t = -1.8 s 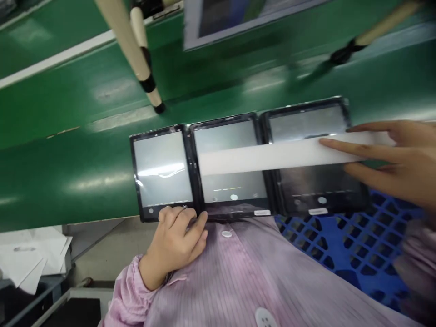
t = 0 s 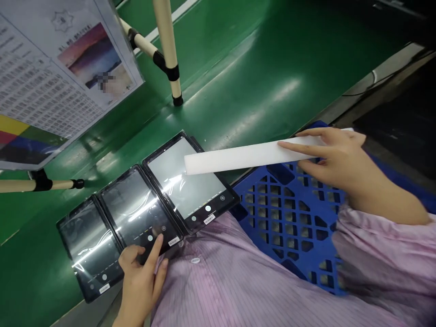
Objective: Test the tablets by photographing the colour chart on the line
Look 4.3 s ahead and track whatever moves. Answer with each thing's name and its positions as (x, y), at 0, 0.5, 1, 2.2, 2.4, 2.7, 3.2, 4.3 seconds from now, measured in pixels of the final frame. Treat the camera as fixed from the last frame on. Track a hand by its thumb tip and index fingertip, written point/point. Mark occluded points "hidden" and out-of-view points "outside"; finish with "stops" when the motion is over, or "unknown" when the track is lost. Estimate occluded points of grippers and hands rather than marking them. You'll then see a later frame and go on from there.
white foam strip: (272, 153) (250, 139) (231, 127) stops
film-covered tablet: (91, 247) (91, 247) (91, 247) (101, 234) (96, 243) (88, 255) (38, 226) (60, 201)
left hand: (158, 256)/(160, 237) (141, 269)/(139, 252) (117, 282)/(117, 266) (69, 283)/(72, 273) (58, 281)/(66, 268) (29, 315)/(38, 287) outside (120, 244)/outside

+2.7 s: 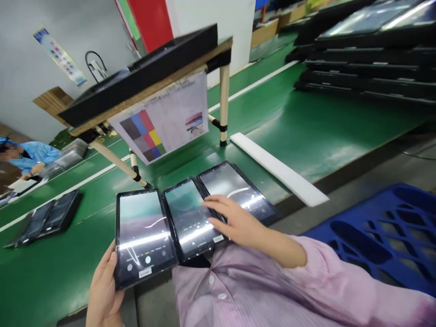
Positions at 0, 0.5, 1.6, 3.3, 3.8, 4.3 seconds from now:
film-covered tablet: (144, 236) (157, 182) (169, 173) (165, 237) (168, 237) (171, 240)
left hand: (119, 247)/(117, 240) (141, 221)/(133, 208) (190, 211)/(143, 203) unknown
right hand: (209, 218)/(199, 203) (199, 180)/(188, 173) (207, 175)/(197, 181) (161, 294)/(149, 245) (165, 297)/(151, 253) (185, 268)/(164, 224)

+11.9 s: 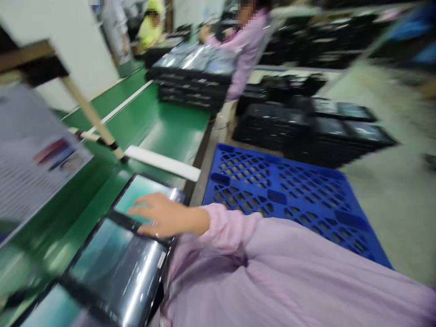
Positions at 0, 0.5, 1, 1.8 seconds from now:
film-covered tablet: (58, 311) outside outside outside

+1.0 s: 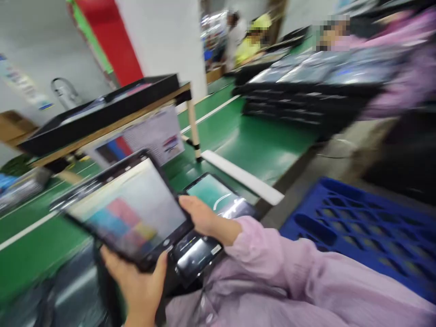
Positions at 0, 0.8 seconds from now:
film-covered tablet: (128, 211) (146, 185)
left hand: (163, 240)/(119, 229) (174, 232)/(119, 229)
right hand: (179, 198)/(173, 213) (185, 192)/(174, 197)

